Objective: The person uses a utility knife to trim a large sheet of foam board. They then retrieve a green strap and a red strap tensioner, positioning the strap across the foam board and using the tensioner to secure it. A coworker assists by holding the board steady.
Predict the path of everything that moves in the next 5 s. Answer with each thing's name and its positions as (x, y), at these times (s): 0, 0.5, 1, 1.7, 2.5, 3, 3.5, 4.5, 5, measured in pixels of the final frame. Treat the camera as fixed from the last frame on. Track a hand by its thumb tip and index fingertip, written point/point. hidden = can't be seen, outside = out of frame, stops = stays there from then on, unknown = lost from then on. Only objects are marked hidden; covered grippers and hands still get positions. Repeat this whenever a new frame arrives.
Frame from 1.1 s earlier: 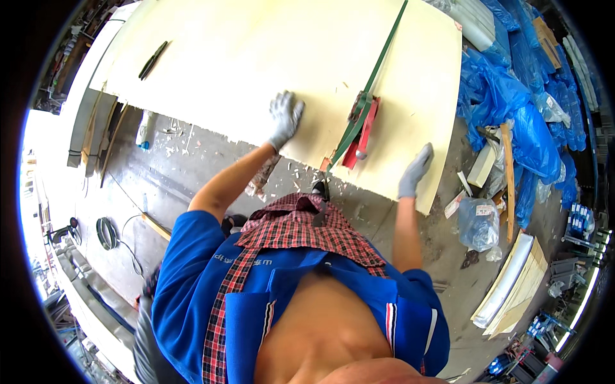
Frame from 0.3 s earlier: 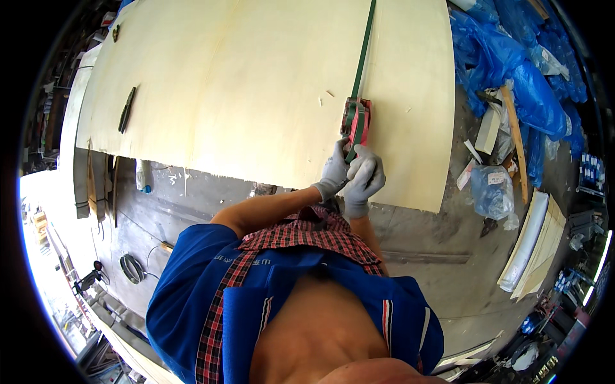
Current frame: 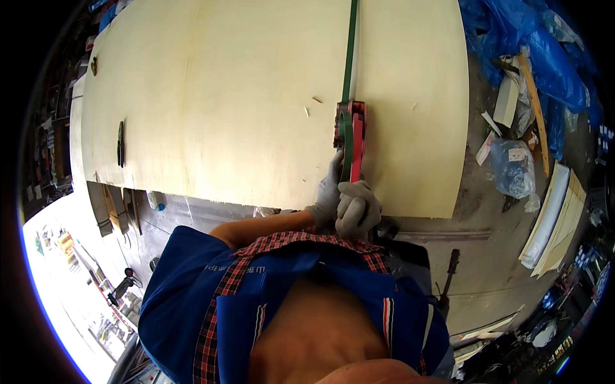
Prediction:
red strap tensioner: (353, 132) (354, 129) (352, 145) stops
left hand: (349, 179)/(340, 160) (355, 176)/(342, 149) (299, 141)/(288, 121) (242, 116)/(227, 104) (200, 123)/(185, 123) (197, 128)/(182, 132) stops
right hand: (359, 193)/(346, 184) (358, 185)/(344, 183) (345, 178)/(334, 177) (419, 170)/(421, 167) (420, 144)/(442, 139) (425, 147)/(447, 143) (426, 146)/(446, 142) (436, 149)/(456, 145) (435, 149)/(455, 145)

